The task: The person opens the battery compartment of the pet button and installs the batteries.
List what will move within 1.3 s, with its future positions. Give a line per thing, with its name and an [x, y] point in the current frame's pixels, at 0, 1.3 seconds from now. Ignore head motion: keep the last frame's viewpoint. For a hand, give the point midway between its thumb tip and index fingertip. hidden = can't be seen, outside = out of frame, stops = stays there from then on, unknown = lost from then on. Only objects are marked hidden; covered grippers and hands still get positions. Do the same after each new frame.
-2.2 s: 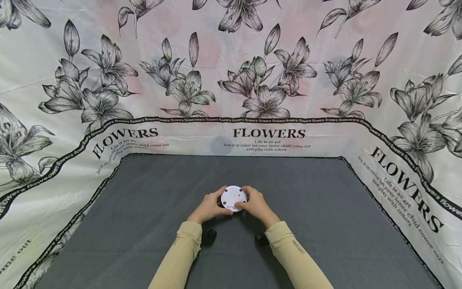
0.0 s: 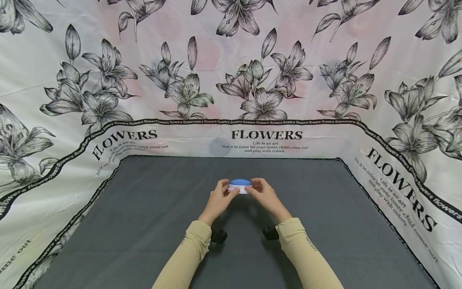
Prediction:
blue and white pet button: [240, 186] [241, 199]
left hand: [238, 184] [241, 199]
right hand: [252, 183] [250, 197]

